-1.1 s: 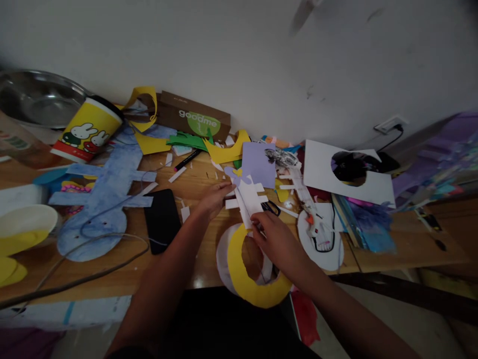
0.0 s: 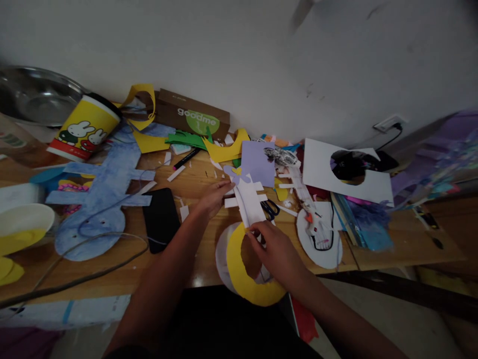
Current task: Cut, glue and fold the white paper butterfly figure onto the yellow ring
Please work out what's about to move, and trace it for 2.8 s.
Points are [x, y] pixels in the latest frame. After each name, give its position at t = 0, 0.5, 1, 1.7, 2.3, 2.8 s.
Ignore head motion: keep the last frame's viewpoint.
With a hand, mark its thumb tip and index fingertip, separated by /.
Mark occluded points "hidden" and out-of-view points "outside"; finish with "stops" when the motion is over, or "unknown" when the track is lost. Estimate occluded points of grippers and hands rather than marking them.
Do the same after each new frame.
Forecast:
left hand: [239, 184]/[240, 184] [237, 182]/[238, 182] [236, 180]/[238, 183] [238, 182]/[239, 184] [223, 178]/[225, 179] [229, 213]/[224, 216]
right hand: [252, 234]/[249, 235] [256, 241]/[250, 228] [256, 249]/[247, 235] [255, 244]/[246, 230] [286, 246]/[283, 247] [280, 242]/[271, 235]

